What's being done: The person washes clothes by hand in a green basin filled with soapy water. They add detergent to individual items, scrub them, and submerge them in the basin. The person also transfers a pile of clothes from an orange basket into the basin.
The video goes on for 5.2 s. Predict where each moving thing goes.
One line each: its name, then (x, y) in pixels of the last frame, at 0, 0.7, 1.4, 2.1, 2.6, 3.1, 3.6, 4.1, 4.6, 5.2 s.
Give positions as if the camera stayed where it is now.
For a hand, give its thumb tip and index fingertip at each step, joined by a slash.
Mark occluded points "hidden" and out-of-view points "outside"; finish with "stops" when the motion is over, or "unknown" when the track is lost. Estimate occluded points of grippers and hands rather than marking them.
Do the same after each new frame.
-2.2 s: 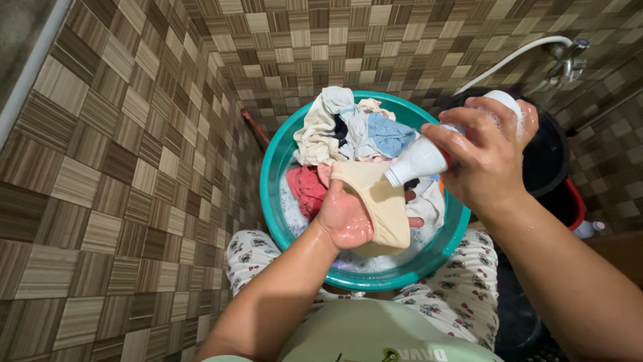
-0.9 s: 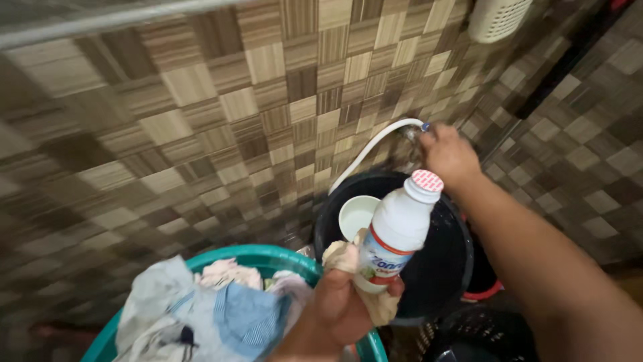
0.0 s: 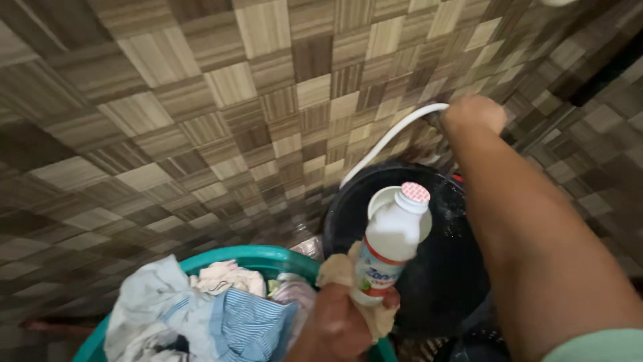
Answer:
white bleach bottle: (391, 244) (383, 257) outside outside outside outside hidden outside outside outside
cream underwear: (354, 287) (343, 288) outside outside outside outside outside outside outside outside
chrome faucet handle: (462, 113) (464, 117) (490, 131) (490, 131) (490, 131) (490, 131) (490, 131) (490, 131) hidden hidden
left hand: (341, 256)/(369, 242) (344, 264)/(365, 251) outside/(339, 359) outside outside outside outside outside outside outside
right hand: (445, 111)/(458, 116) (448, 113)/(467, 119) outside outside outside unknown

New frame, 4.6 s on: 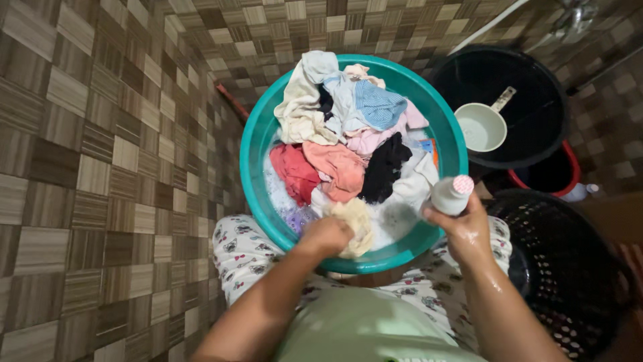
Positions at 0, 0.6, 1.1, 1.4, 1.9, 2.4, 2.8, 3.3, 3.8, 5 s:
white bleach bottle: (451, 196) (418, 218) hidden hidden hidden hidden hidden (427, 204) (427, 204) hidden
cream underwear: (352, 224) (328, 228) (317, 224) stops
black garment with cartoon print: (385, 169) (385, 169) (385, 169) (413, 158) (459, 144) (400, 180) (369, 195) (344, 153) hidden (395, 213)
left hand: (346, 226)/(345, 222) (330, 249)/(317, 241) (359, 232)/(362, 225) (367, 221)/(365, 209) (430, 134)/(424, 123) (392, 151)/(381, 139) (283, 186)/(298, 173) (346, 242)/(332, 211) (350, 241)/(336, 223) (352, 239)/(346, 230)
right hand: (425, 212)/(443, 185) (406, 231)/(419, 206) (419, 216)/(416, 206) (417, 216)/(414, 208) (413, 183)/(433, 159) (388, 206)/(391, 182) (427, 195)/(425, 189) (368, 245)/(360, 222) (367, 243)/(359, 231) (404, 209)/(405, 203)

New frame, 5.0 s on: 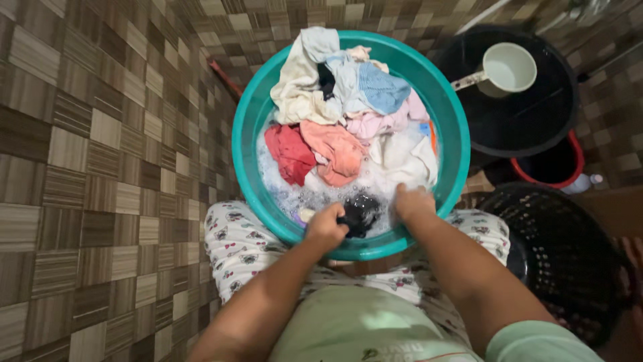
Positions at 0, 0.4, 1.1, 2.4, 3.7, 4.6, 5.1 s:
white bleach bottle: hidden hidden (430, 130) (395, 65) stops
black garment with cartoon print: (360, 214) (357, 210) (356, 212) (354, 203) (346, 199) (379, 188) (379, 190)
left hand: (345, 226)/(340, 217) (340, 228)/(343, 222) (338, 224)/(339, 223) (349, 213)/(344, 217) (352, 221)/(349, 214) (354, 187)/(353, 179) (360, 185)/(365, 177)
right hand: (402, 198)/(403, 192) (399, 202)/(402, 201) (441, 117)/(444, 111) (364, 202)/(352, 182) (372, 212)/(364, 203) (401, 178)/(393, 170) (403, 186)/(399, 178)

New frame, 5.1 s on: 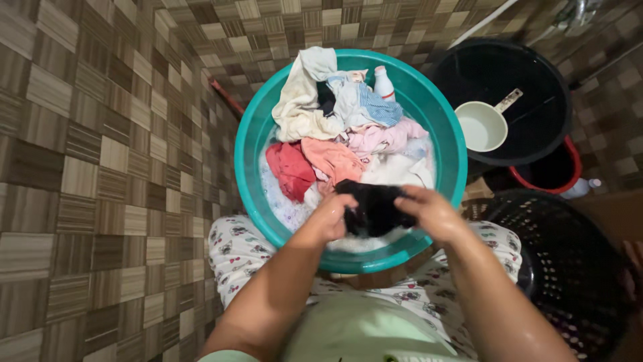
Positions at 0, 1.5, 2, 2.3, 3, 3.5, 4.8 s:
black garment with cartoon print: (374, 208) (416, 189) (397, 185) (370, 209) (357, 203) (323, 213) (407, 201)
left hand: (355, 202)/(360, 194) (309, 193)/(313, 184) (333, 214)/(339, 208) (361, 202)/(376, 201) (377, 206)/(391, 203) (310, 169)/(339, 172) (330, 191)/(341, 195)
right hand: (397, 203)/(392, 195) (526, 156)/(522, 143) (476, 154)/(471, 145) (415, 209)/(423, 195) (379, 227)/(371, 211) (432, 164)/(425, 151) (519, 188)/(450, 165)

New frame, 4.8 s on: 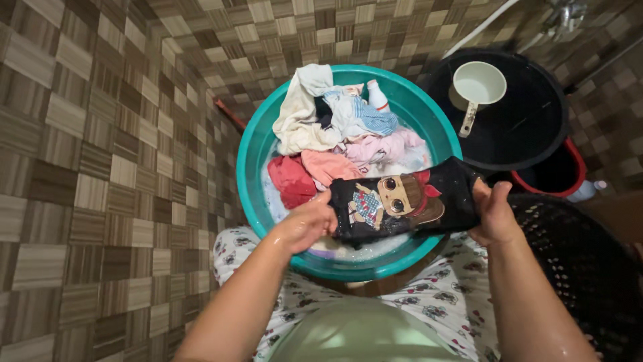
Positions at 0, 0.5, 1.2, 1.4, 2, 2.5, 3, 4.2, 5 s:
white bleach bottle: (378, 98) (378, 98) (378, 98) (378, 98) (364, 109) (419, 127) (428, 197) hidden (427, 212)
black garment with cartoon print: (402, 203) (364, 221) (353, 236) (364, 229) (357, 234) (366, 237) (362, 235) (362, 242) (362, 242)
salmon pink garment: (330, 167) (330, 167) (330, 167) (330, 167) (330, 167) (330, 167) (330, 167) (344, 167) (383, 131)
left hand: (327, 196)/(339, 200) (357, 257)/(347, 230) (351, 239)/(338, 241) (349, 239)/(338, 240) (345, 240)/(336, 240) (344, 241)/(336, 240) (343, 247)/(335, 245) (320, 144)/(325, 140) outside/(395, 36)
right hand: (508, 185)/(443, 166) (390, 239)/(388, 208) (368, 238)/(370, 236) (378, 153)/(381, 154) (366, 130)/(381, 120) (402, 139)/(416, 127) (411, 205)/(432, 190) (412, 230)/(409, 222) (425, 163)/(409, 146)

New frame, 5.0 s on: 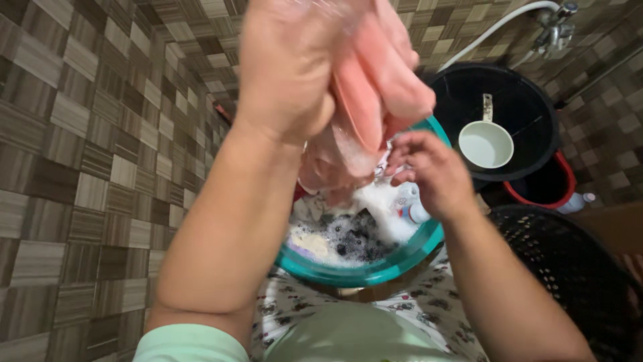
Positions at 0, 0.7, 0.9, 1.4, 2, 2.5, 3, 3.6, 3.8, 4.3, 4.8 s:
salmon pink garment: (362, 106) (361, 207) (356, 214) (378, 199) (365, 213) (361, 212) (358, 212) (416, 215) (369, 217) (371, 197) (332, 210)
left hand: outside/(375, 24) (281, 191)/(284, 185) (326, 198)/(330, 197) (413, 187)/(434, 178) (366, 238)/(342, 211) (338, 207)/(349, 192) (351, 190)/(374, 193) (404, 198)/(428, 208) (350, 202)/(360, 200) (285, 200)/(299, 191) (315, 186)/(339, 184)
right hand: (413, 158)/(399, 142) (428, 199)/(438, 181) (402, 213)/(410, 193) (336, 179)/(325, 186) (354, 216)/(356, 216) (411, 178)/(399, 184) (380, 212)/(371, 216) (360, 201)/(348, 202) (364, 207)/(353, 211) (486, 150)/(472, 147) (422, 159)/(416, 157)

